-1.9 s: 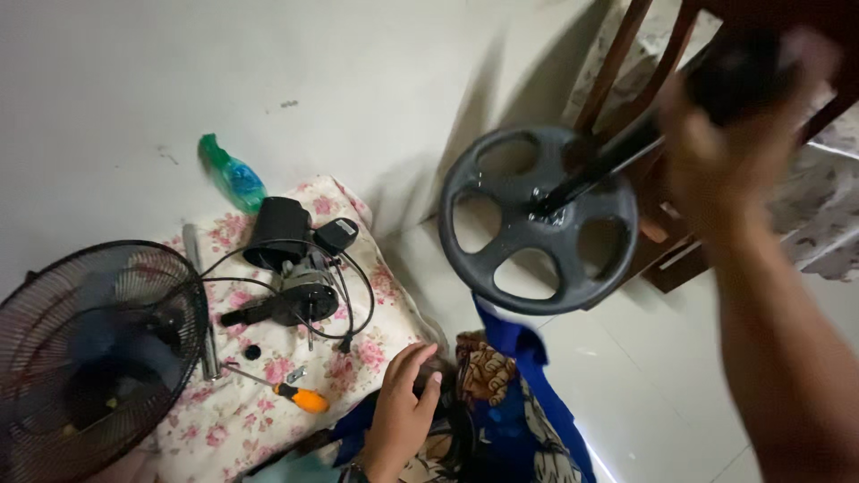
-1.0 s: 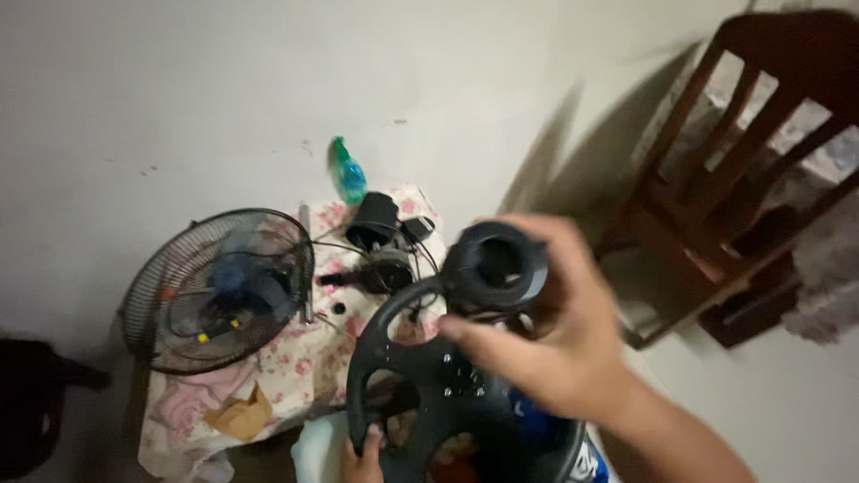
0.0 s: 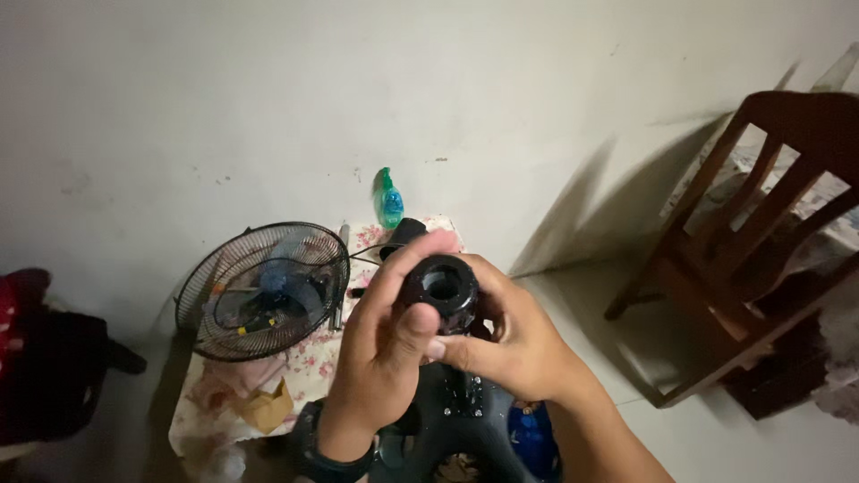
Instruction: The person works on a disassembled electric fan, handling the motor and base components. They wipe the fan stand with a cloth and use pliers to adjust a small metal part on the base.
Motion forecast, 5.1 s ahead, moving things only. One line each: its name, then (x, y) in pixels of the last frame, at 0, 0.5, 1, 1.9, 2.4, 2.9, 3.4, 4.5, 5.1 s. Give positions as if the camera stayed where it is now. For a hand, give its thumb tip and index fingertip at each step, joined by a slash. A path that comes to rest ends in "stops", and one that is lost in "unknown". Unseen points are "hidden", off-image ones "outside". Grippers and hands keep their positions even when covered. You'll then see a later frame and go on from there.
black fan stand with round base: (460, 392) (468, 375) (479, 369) (474, 361) (480, 356) stops
black pole locking collar: (442, 291) (440, 253) (506, 205) (564, 155) (431, 396) (379, 325) stops
left hand: (416, 309)/(429, 237) (457, 332)/(458, 308) (482, 401)/(472, 363) (444, 389)/(442, 372) (411, 367)/(413, 356) (393, 331)/(375, 315) (370, 299)/(363, 288) (319, 286)/(324, 281) (388, 358)/(391, 355)
right hand: (432, 349)/(425, 277) (434, 304)/(431, 243) (483, 235)/(498, 200) (526, 192)/(556, 166) (428, 420)/(439, 378) (402, 379)/(406, 342) (404, 389)/(402, 367) (401, 393)/(398, 373) (415, 373)/(434, 318)

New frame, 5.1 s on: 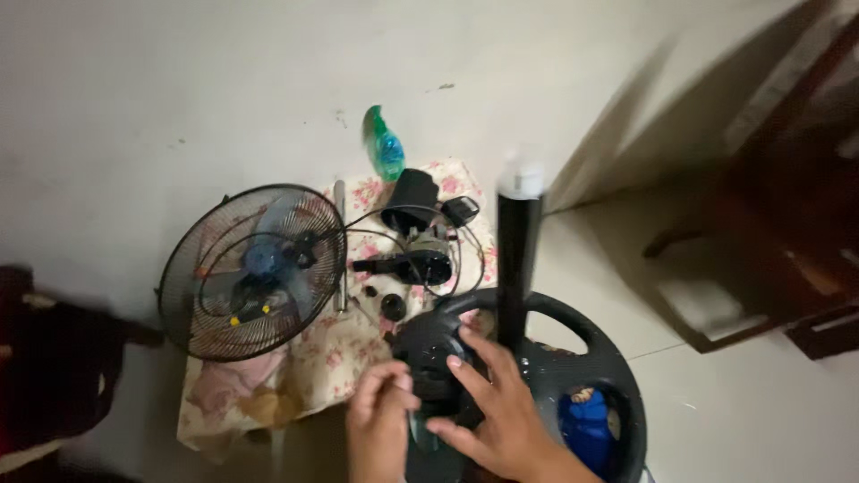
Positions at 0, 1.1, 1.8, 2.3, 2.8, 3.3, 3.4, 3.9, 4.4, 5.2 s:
black fan stand with round base: (514, 349) (514, 349) (512, 357) (512, 348) (513, 349) (586, 375) (584, 379) (557, 380) (554, 376) (510, 366)
black round base cover ring: (432, 365) (563, 222) (527, 407) (518, 397) (505, 396) (567, 415) (564, 418) hidden hidden hidden
orange-handled screwdriver: (392, 341) (392, 341) (392, 341) (392, 341) (392, 341) (392, 341) (392, 341) (392, 341) (383, 340) (367, 337)
left hand: (402, 381)/(406, 375) (491, 215)/(488, 178) (496, 375)/(492, 355) (489, 402)/(465, 376) (486, 399)/(462, 370) (435, 397)/(437, 386) (430, 375)/(430, 365) (452, 321)/(452, 300) (422, 327)/(422, 314) (377, 353)/(365, 337)
right hand: (435, 426)/(454, 361) (515, 251)/(564, 153) (522, 413)/(531, 347) (502, 367)/(505, 341) (493, 360)/(495, 344) (558, 380)/(563, 376) (556, 381)/(561, 378) (532, 386)/(539, 377) (531, 385)/(537, 375) (487, 368)/(493, 355)

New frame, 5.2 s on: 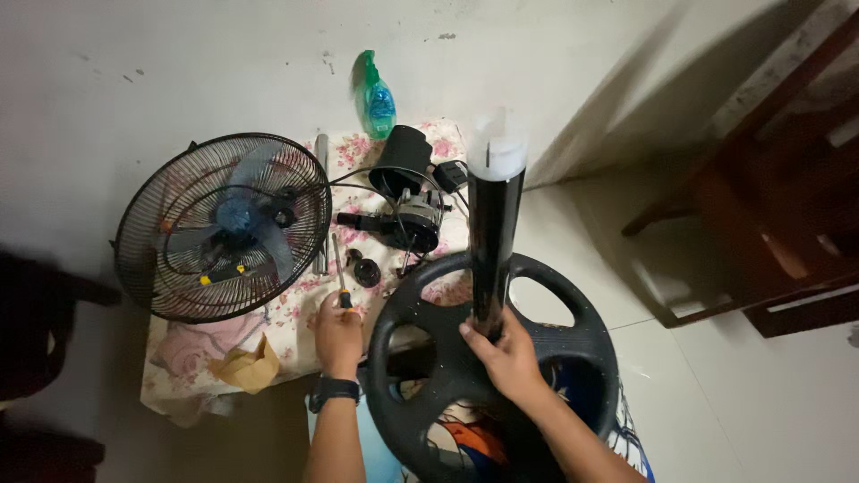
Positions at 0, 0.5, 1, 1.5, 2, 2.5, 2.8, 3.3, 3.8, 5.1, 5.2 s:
black fan stand with round base: (487, 329) (469, 321) (478, 331) (471, 327) (477, 325) (467, 327) (471, 324) (464, 316) stops
pink cleaning cloth: (204, 341) (204, 341) (204, 341) (209, 342) (122, 315) (468, 398) (484, 398) (503, 368) (508, 380) (501, 350) (509, 356)
left hand: (353, 311)/(341, 295) (374, 352)/(349, 330) (292, 353)/(280, 346) (235, 337)/(238, 333) (81, 289)/(72, 284) (524, 465)/(527, 452) (452, 378)/(444, 349) (456, 343)/(431, 314) (481, 345)/(456, 305) (473, 347)/(440, 314) (479, 346)/(447, 312)
right hand: (464, 329)/(472, 318) (448, 320)/(458, 313) (513, 388)/(527, 358) (512, 403)/(511, 389) (522, 406)/(515, 392) (516, 380)/(500, 356) (513, 382)/(515, 356) (481, 380)/(492, 340) (510, 378)/(508, 339) (520, 330)/(517, 316) (505, 349)/(502, 327)

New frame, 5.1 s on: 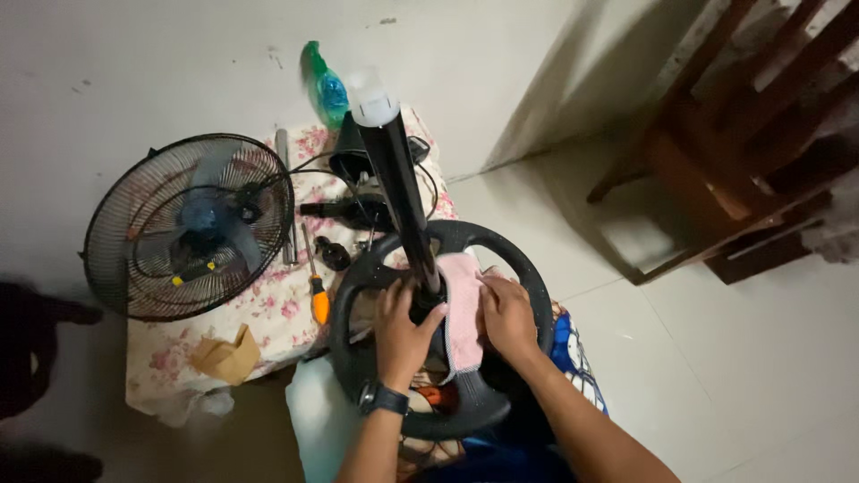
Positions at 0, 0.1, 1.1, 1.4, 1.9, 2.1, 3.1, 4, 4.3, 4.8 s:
black fan stand with round base: (428, 282) (429, 283) (434, 301) (434, 302) (439, 289) (437, 289) (438, 297) (436, 277) (462, 297) (441, 282)
pink cleaning cloth: (462, 309) (467, 312) (396, 196) (396, 221) (422, 277) (394, 178) (382, 192) (465, 291) (361, 298) (413, 239)
left hand: (440, 311)/(408, 286) (445, 310)/(415, 283) (446, 318)/(417, 285) (446, 316)/(415, 281) (441, 315)/(416, 275) (448, 316)/(416, 281) (454, 312)/(424, 284) (458, 329)/(435, 298) (353, 286)/(365, 288) (412, 260)/(429, 286)
right hand: (483, 292)/(481, 280) (469, 310)/(466, 290) (384, 207)/(399, 172) (385, 223)/(401, 191) (408, 277)/(426, 246) (383, 192)/(403, 164) (378, 214)/(395, 177) (456, 318)/(462, 283) (454, 329)/(468, 272) (428, 297)/(442, 270)

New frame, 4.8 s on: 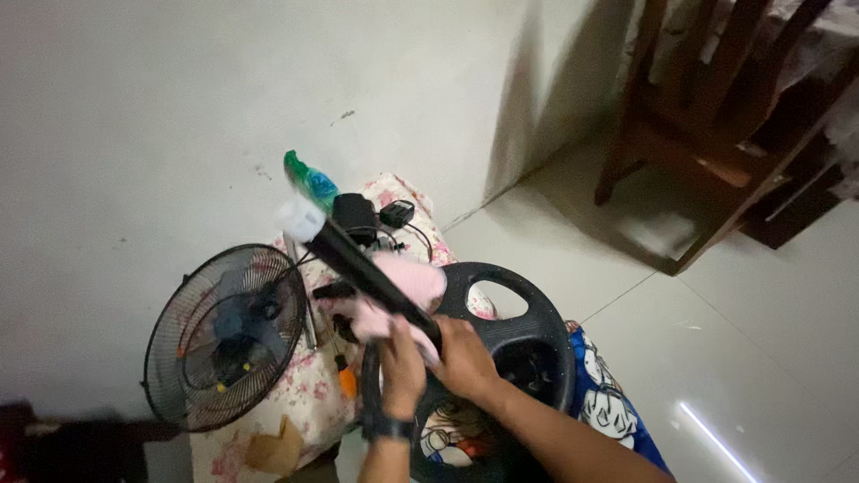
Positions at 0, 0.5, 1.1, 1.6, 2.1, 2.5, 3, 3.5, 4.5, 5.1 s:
pink cleaning cloth: (396, 295) (417, 307) (387, 282) (420, 319) (408, 316) (352, 253) (415, 316) (320, 222) (414, 323) (421, 346)
left hand: (398, 315)/(424, 334) (419, 300)/(427, 293) (387, 267)/(384, 262) (437, 323)/(417, 309) (428, 309)/(404, 292) (365, 235)/(309, 227) (430, 311)/(408, 300) (288, 200)/(323, 202) (427, 317)/(423, 307) (429, 332)/(412, 319)
right hand: (420, 347)/(430, 317) (422, 341)/(429, 315) (421, 342)/(430, 315) (428, 343)/(429, 329) (420, 348)/(429, 334) (417, 348)/(426, 323) (423, 352)/(431, 325) (418, 347)/(425, 322) (421, 347)/(419, 325) (436, 369)/(428, 325)

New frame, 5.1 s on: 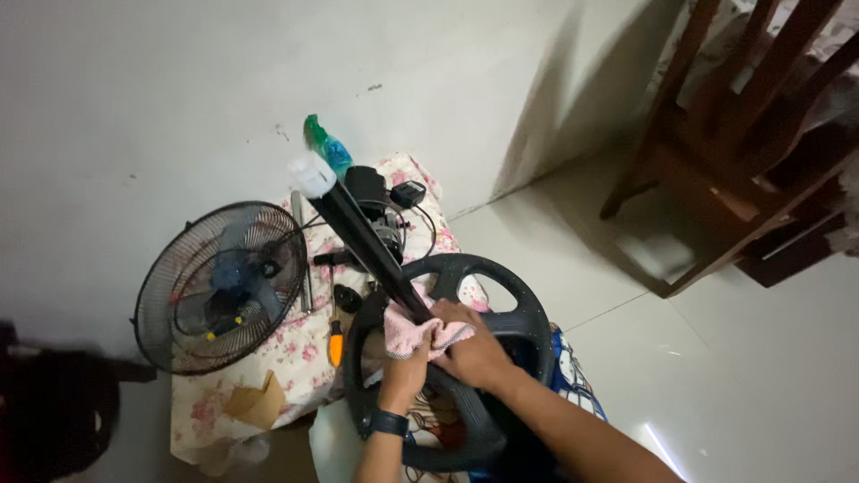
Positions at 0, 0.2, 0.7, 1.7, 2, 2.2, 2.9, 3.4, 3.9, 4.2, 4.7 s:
pink cleaning cloth: (420, 331) (425, 349) (428, 349) (450, 271) (451, 258) (442, 257) (372, 371) (348, 238) (417, 312) (343, 231) (423, 327)
left hand: (430, 319)/(415, 303) (428, 341)/(422, 309) (439, 337)/(414, 313) (461, 273)/(456, 260) (457, 259)/(450, 249) (446, 264)/(443, 250) (366, 379)/(374, 370) (380, 238)/(358, 239) (442, 308)/(427, 296) (363, 217)/(313, 197) (441, 325)/(406, 303)
right hand: (430, 356)/(429, 312) (446, 371)/(449, 311) (455, 356)/(451, 310) stops

